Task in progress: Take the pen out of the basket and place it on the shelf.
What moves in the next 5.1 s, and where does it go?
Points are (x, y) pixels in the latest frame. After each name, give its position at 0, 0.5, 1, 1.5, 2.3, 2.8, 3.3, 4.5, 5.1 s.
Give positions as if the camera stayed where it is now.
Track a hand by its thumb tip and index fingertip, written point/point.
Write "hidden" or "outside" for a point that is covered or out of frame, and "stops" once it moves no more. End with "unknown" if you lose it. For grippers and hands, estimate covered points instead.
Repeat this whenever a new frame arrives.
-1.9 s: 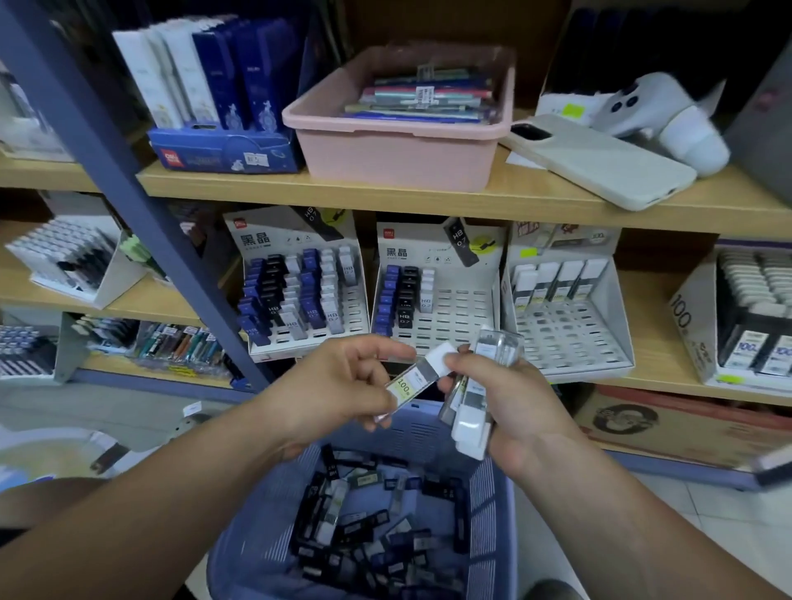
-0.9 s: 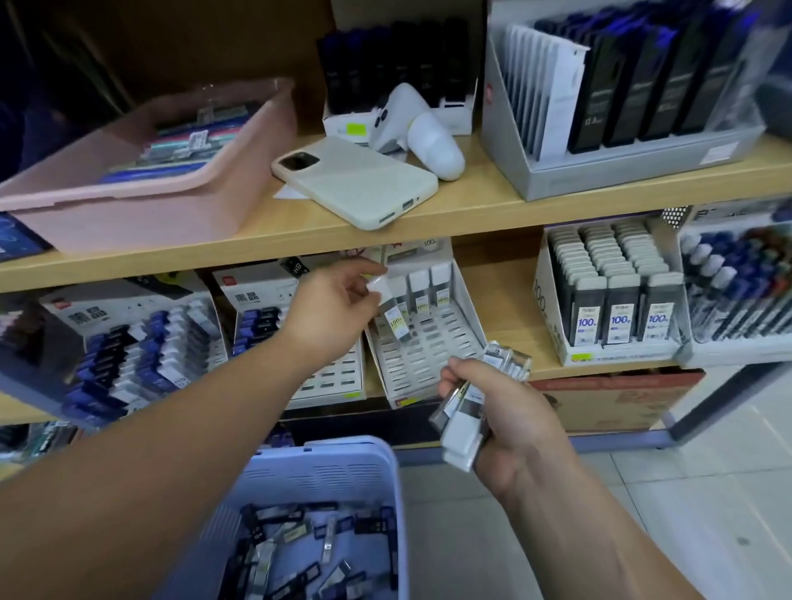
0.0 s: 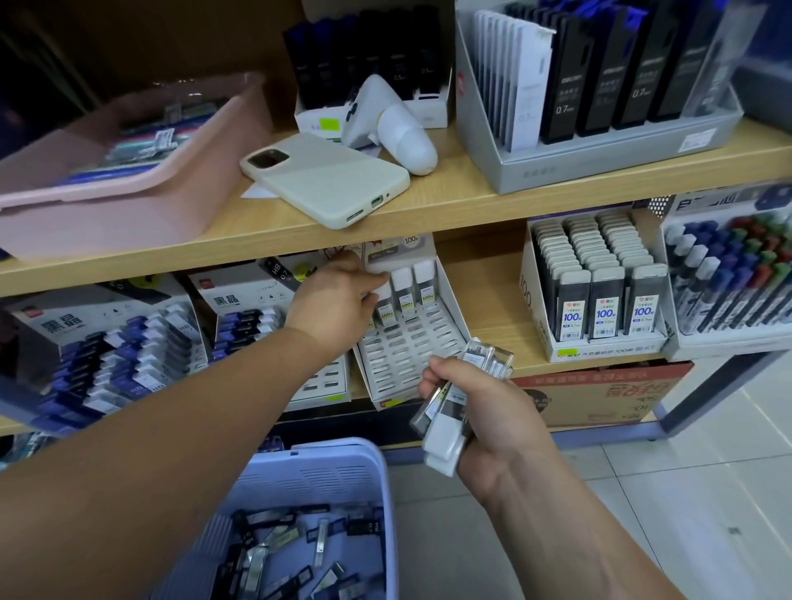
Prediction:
bunch of white-capped lead cases: (462, 406) (462, 395) (441, 415) (427, 421) (482, 396) (481, 398) (487, 395) (504, 396) (505, 397)
white-capped pencil lead case: hidden hidden (412, 399) (375, 417) (406, 293) (408, 294) (409, 296) hidden hidden
left hand: (373, 292)/(382, 272) (392, 329)/(391, 327) (391, 441)/(415, 361) (386, 394)/(405, 347) (400, 280)/(398, 271) (400, 284)/(400, 276) (418, 322)/(416, 311) (413, 270)/(415, 266) (423, 262)/(424, 252)
right hand: (419, 365)/(424, 366) (425, 350)/(432, 360) (397, 371)/(402, 369) (378, 378)/(383, 363) (445, 346)/(459, 356) (444, 347)/(460, 356) (470, 324)/(463, 351) (488, 319)/(492, 346) (486, 323)/(491, 347)

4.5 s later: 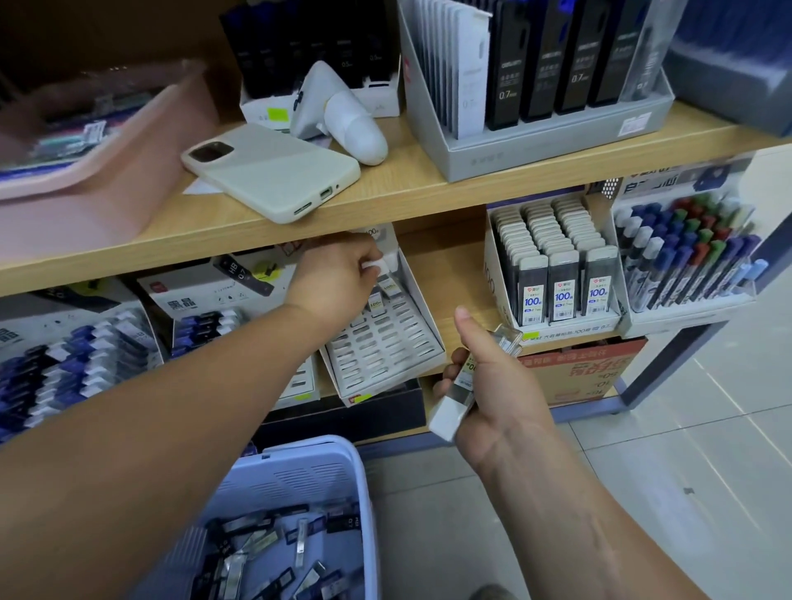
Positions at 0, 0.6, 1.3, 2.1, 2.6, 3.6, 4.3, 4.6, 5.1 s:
bunch of white-capped lead cases: (468, 384) (469, 385) (463, 371) (429, 401) (441, 392) (449, 389) (434, 371) (401, 380) hidden
white-capped pencil lead case: hidden hidden hidden (344, 371) (315, 311) (326, 317) (316, 322) stops
white-capped pencil lead case: hidden hidden hidden hidden hidden hidden (419, 378) (392, 354) (330, 302)
left hand: (375, 263)/(377, 259) (385, 254)/(387, 244) (411, 361)/(403, 382) (299, 363)/(299, 349) (305, 291)/(311, 283) (320, 293)/(328, 288) (395, 396)/(392, 404) (368, 385)/(371, 392) (310, 286)/(312, 284)
right hand: (449, 308)/(454, 335) (447, 312)/(453, 336) (487, 298)/(468, 337) (396, 330)/(406, 352) (416, 327)/(416, 347) (442, 330)/(430, 348) (442, 308)/(405, 338) (396, 327)/(370, 343) (407, 352)/(398, 359)

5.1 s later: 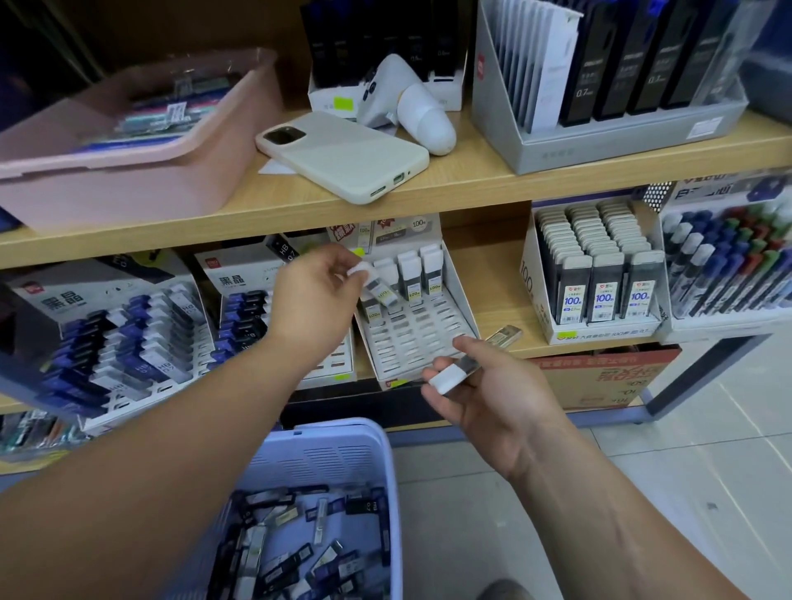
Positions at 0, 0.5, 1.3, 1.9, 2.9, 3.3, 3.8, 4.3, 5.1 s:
white-capped pencil lead case: (377, 287) (389, 296) stops
white-capped pencil lead case: (474, 360) (484, 342) (426, 277) (412, 278) (412, 287) (410, 288) (425, 269) (442, 270) (413, 281)
left hand: (361, 270)/(363, 268) (379, 284)/(378, 275) (379, 284)/(384, 270) (383, 284)/(389, 278) (350, 310)/(370, 279) (356, 309)/(384, 258) stops
right hand: (453, 339)/(443, 345) (460, 364)/(463, 345) (442, 263)/(436, 253) (419, 260)/(404, 255) (421, 278)/(408, 269) (411, 275)/(406, 268) (441, 247)/(435, 243) (457, 250)/(456, 244) (424, 263)/(409, 256)

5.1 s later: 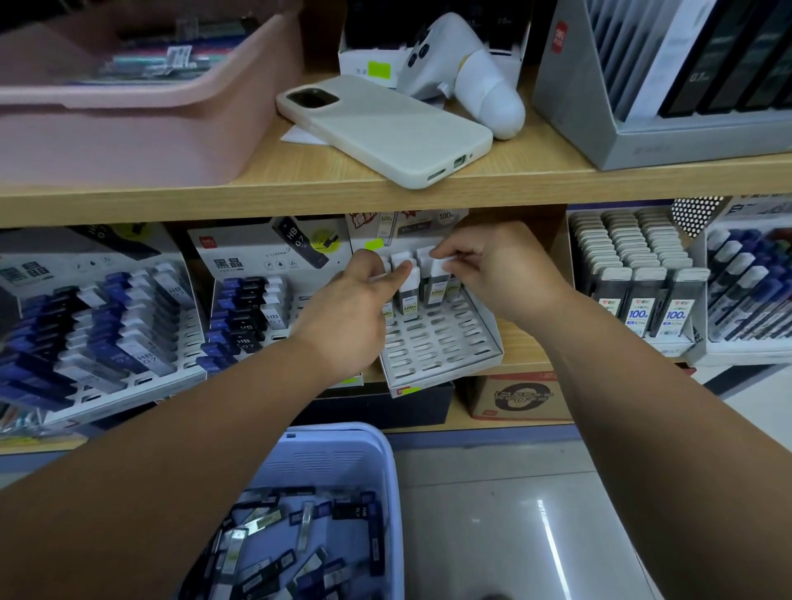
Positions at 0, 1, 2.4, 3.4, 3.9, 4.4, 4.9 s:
left hand: (370, 307)/(403, 258) (200, 507)/(201, 479) (248, 561)/(205, 557) (283, 588)/(225, 570) (300, 592)/(277, 557) (339, 585)/(312, 562) (339, 576)/(326, 561)
right hand: (450, 261)/(435, 252) (360, 494)/(370, 440) (356, 523)/(394, 452) stops

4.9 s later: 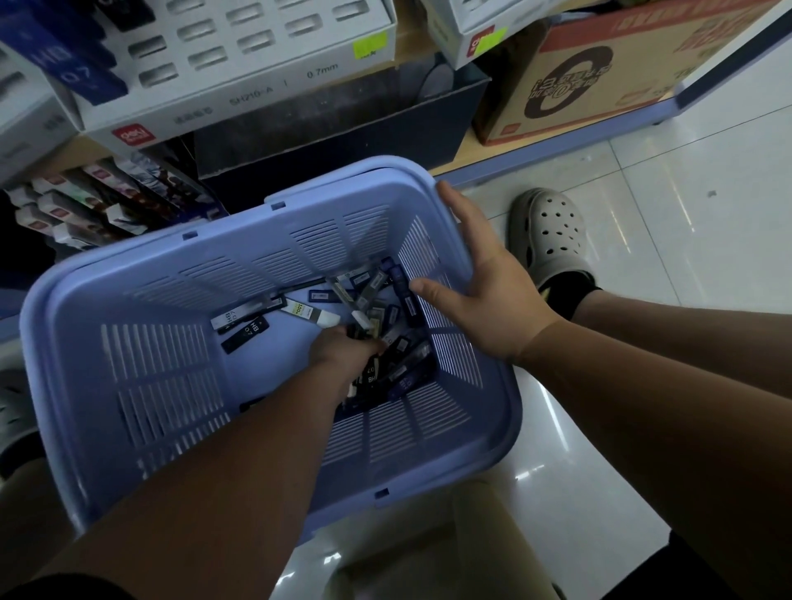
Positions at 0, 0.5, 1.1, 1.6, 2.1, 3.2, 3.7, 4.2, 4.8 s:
bunch of black and white lead cases: hidden hidden (370, 338) (313, 358) (87, 452) outside (107, 452) (216, 433) hidden
white-capped pencil lead case: hidden hidden hidden hidden (313, 344) (299, 321) (313, 349) hidden hidden
left hand: (387, 341)/(363, 334) (388, 350)/(382, 347) (394, 356)/(390, 350) (339, 346)/(335, 337) (112, 427)/(133, 414) outside/(0, 487) (114, 412)/(141, 399) unknown
right hand: (415, 283)/(443, 184) (415, 284)/(444, 184) (416, 281)/(442, 184) (418, 277)/(445, 179) (343, 304)/(346, 275) (312, 343)/(326, 341) (316, 364)/(332, 373) unknown

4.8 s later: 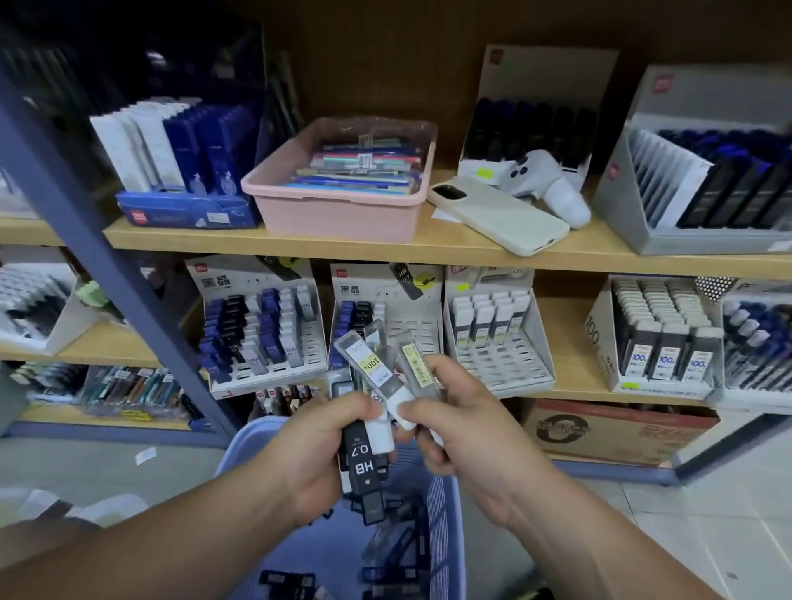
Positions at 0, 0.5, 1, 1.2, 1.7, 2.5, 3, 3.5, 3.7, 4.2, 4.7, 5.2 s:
bunch of black and white lead cases: (361, 445) (360, 397) (365, 390) (370, 402) (367, 400) (382, 385) (384, 388) (377, 387) (379, 388) (365, 391) (362, 389) (365, 377)
white-capped pencil lead case: (421, 377) (396, 339) (514, 339) (522, 357) (545, 347) (524, 324) (522, 317) (514, 317) (512, 318) (505, 311) (486, 312) hidden
white-capped pencil lead case: (375, 375) (367, 340) (368, 339) (375, 349) (376, 351) (390, 336) (390, 337) (385, 338) (387, 341) (375, 340) (366, 333) (449, 299)
left hand: (385, 416)/(401, 410) (383, 344)/(399, 354) (386, 342)/(392, 351) (393, 354)/(398, 360) (393, 355)/(399, 362) (403, 340)/(412, 344) (403, 340)/(414, 344) (400, 341)/(410, 346) (400, 344)/(410, 349) (387, 343)/(401, 346) (385, 335)/(399, 346) (390, 348)/(398, 357)
right hand: (401, 404)/(390, 375) (385, 365)/(383, 346) (512, 340)/(513, 354) (519, 360)/(519, 373) (551, 339)/(550, 353) (544, 317)/(544, 307) (541, 312)/(532, 302) (532, 311)/(521, 301) (528, 310)/(522, 302) (504, 306)/(508, 301) (385, 350)/(395, 347) (468, 314)/(468, 310)

